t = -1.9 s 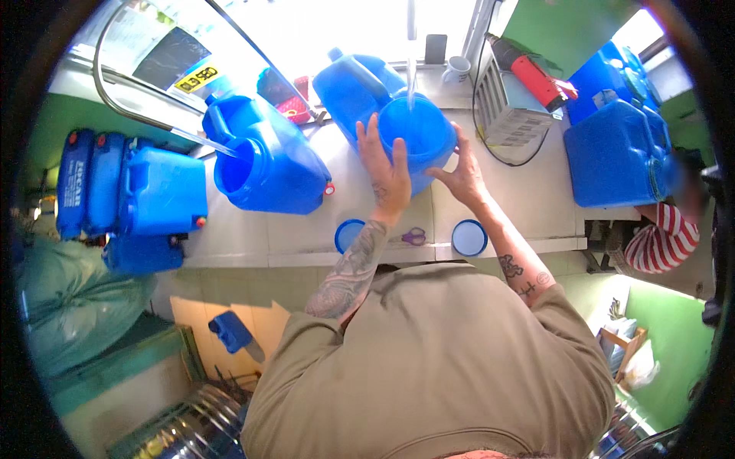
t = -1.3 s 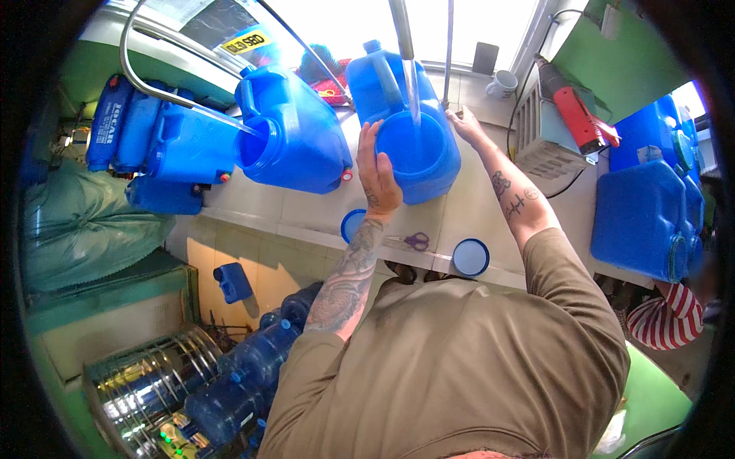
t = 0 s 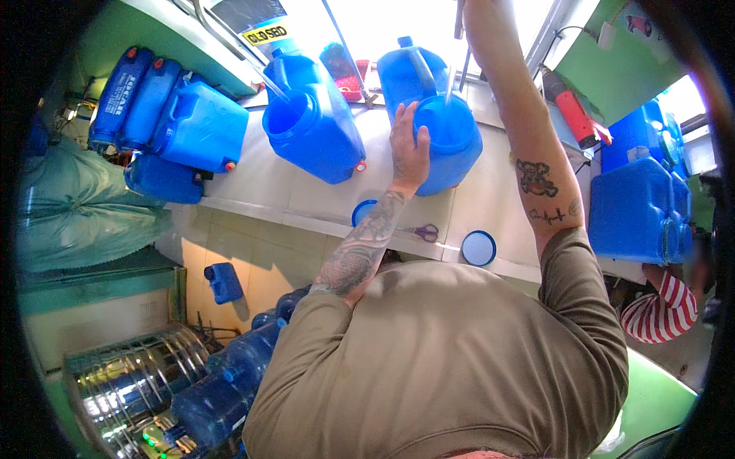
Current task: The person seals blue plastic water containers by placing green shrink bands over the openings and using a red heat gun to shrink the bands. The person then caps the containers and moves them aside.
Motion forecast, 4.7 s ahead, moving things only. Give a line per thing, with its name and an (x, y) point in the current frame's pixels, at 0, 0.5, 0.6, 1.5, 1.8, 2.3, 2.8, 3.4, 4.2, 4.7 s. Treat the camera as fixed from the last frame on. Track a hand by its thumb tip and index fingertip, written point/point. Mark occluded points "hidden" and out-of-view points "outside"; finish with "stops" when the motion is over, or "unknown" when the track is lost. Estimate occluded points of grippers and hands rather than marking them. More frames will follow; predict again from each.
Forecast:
plastic drawer of teal shrink bands: hidden hidden hidden hidden hidden hidden (555, 154) (563, 170) stops
teal shrink band: hidden hidden hidden hidden hidden hidden hidden hidden (574, 169) (543, 188)
left hand: (424, 129)/(413, 105) (408, 120)/(400, 103) (393, 106)/(388, 99) (376, 86)/(388, 83) (415, 123)/(415, 104) (405, 126)/(406, 107) (400, 123)/(399, 103) (396, 120)/(398, 100) (495, 199)/(494, 184) (521, 191)/(514, 181)
right hand: (470, 1)/outside (546, 121)/(542, 114) (532, 203)/(534, 198) (515, 320)/(522, 320) (499, 173)/(504, 161) (463, 125)/(464, 112) (530, 167)/(533, 159) (562, 188)/(561, 181) (571, 162)/(564, 160) (538, 183)/(530, 181)

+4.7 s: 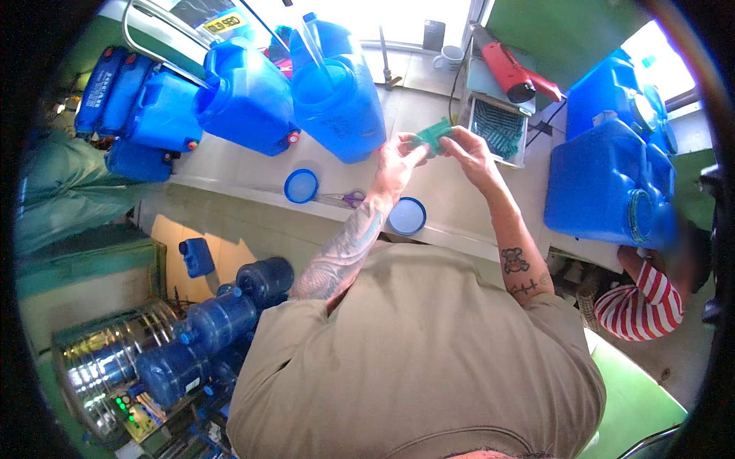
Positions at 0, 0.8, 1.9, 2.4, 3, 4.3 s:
teal shrink band: (433, 137) (294, 152) (291, 139) stops
teal shrink band: hidden hidden hidden (510, 127) (475, 134) (438, 164)
left hand: (426, 147)/(419, 138) (302, 159)/(302, 160) (308, 160)/(308, 162) (430, 154)/(431, 147) (460, 141)/(458, 135) (428, 167)/(425, 161)
right hand: (442, 137)/(438, 136) (377, 185)/(383, 185) (507, 134)/(514, 135) (509, 124)/(514, 124) (492, 139)/(485, 131) (472, 170)/(473, 169)

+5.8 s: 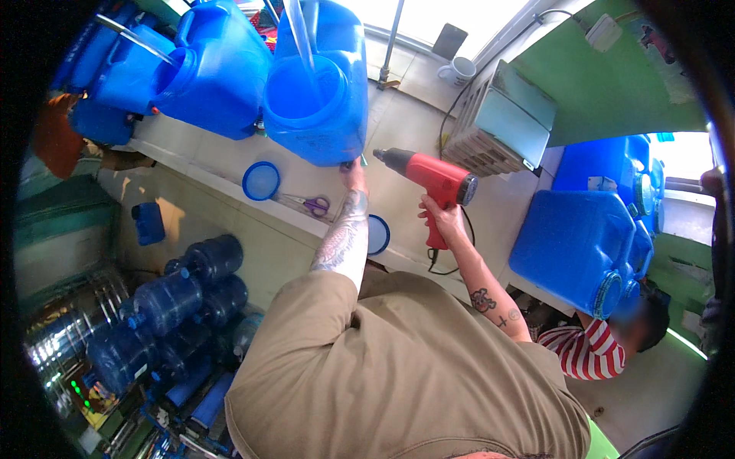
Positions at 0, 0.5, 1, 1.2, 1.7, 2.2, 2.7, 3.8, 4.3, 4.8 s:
red heat gun: (436, 178) (428, 181) (405, 186) (377, 198) (302, 173) (288, 156) (273, 152) (522, 128) stops
teal shrink band: (359, 161) (358, 161) (356, 160) hidden hidden hidden hidden (379, 184) stops
left hand: (355, 153)/(348, 154) (347, 153)/(351, 154) (346, 157)/(352, 157) (317, 169)/(323, 167) (270, 127)/(272, 125) (287, 136)/(281, 128) (255, 140)/(263, 138) outside outside (353, 442)/(351, 415)
right hand: (424, 197)/(428, 194) (416, 200)/(419, 198) (410, 213)/(414, 200) (397, 219)/(396, 200) (323, 201)/(325, 182) (301, 189)/(309, 168) (292, 177)/(298, 157) (535, 152)/(537, 116) (551, 145)/(559, 125) (472, 175)/(487, 157)

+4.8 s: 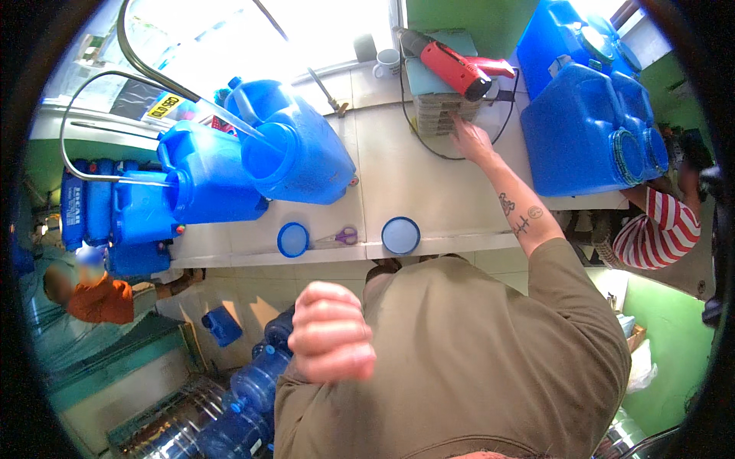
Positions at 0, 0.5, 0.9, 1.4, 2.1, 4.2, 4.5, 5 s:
plastic drawer of green shrink bands: (443, 115) (448, 134) (440, 128) stops
green shrink band: hidden hidden (467, 113) (399, 163) (237, 201) (160, 135) stops
green shrink band: hidden hidden hidden hidden hidden (231, 196) (198, 198) (188, 165)
left hand: (382, 384)/(368, 355) (368, 263)/(363, 251) (365, 203)/(364, 186) (397, 168)/(393, 155) (243, 203)/(238, 197) (193, 199)/(195, 195) (191, 199)/(188, 193) (183, 168)/(182, 164)
right hand: (451, 137)/(454, 114) (450, 132)/(452, 123) (467, 117)/(467, 112) (412, 144)/(404, 143) (246, 200)/(248, 191) (230, 200)/(229, 196) (360, 189)/(362, 189) (498, 101)/(499, 88)

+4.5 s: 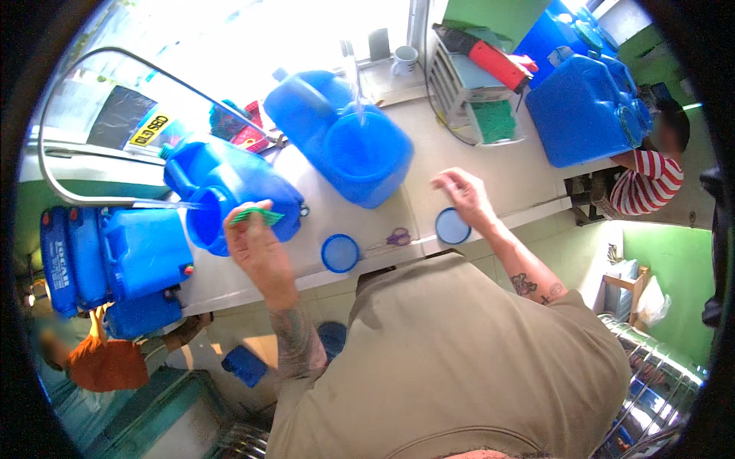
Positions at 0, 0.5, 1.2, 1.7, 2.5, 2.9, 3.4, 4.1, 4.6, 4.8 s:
red heat gun: (495, 63) (495, 63) (498, 77) (413, 37) (409, 33) (407, 39) (461, 48) (553, 93) (537, 86) (545, 90)
green shrink band: (257, 216) (247, 169) (275, 79) (286, 72) (285, 72) (280, 76) stops
left hand: (255, 216)/(249, 208) (250, 170)/(244, 166) (272, 78)/(270, 66) (282, 82)/(276, 74) (260, 79)/(254, 87) (275, 74)/(263, 77) (276, 76)/(261, 80) (260, 63)/(250, 72) (293, 234)/(312, 249) (293, 239)/(296, 224)
right hand: (439, 181)/(436, 182) (527, 91)/(525, 80) (505, 90)/(499, 72) (415, 54)/(411, 59) (413, 47)/(409, 57) (420, 56)/(415, 68) (473, 72)/(462, 77) (561, 118)/(543, 117) (549, 112)/(526, 106) (556, 120)/(530, 110)

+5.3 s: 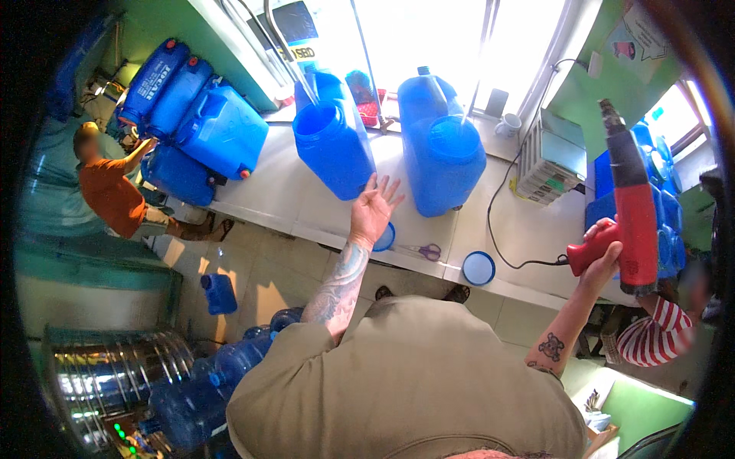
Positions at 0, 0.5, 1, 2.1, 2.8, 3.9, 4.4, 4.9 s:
red heat gun: (632, 216) (635, 221) (614, 244) (366, 66) (377, 75) (608, 245) (594, 202) (558, 163)
left hand: (375, 191)/(375, 173) (363, 206)/(366, 185) (265, 175)/(275, 166) (317, 65)/(322, 63) (322, 67)/(322, 70) (334, 74)/(329, 76) (306, 73)/(306, 78) (300, 265)/(301, 267)
right hand: (619, 244)/(613, 218) (608, 241)/(608, 215) (570, 266)/(580, 228) (360, 69)/(362, 81) (371, 83)/(372, 96) (527, 295)/(586, 237) (566, 212)/(578, 210) (572, 183)/(571, 158)

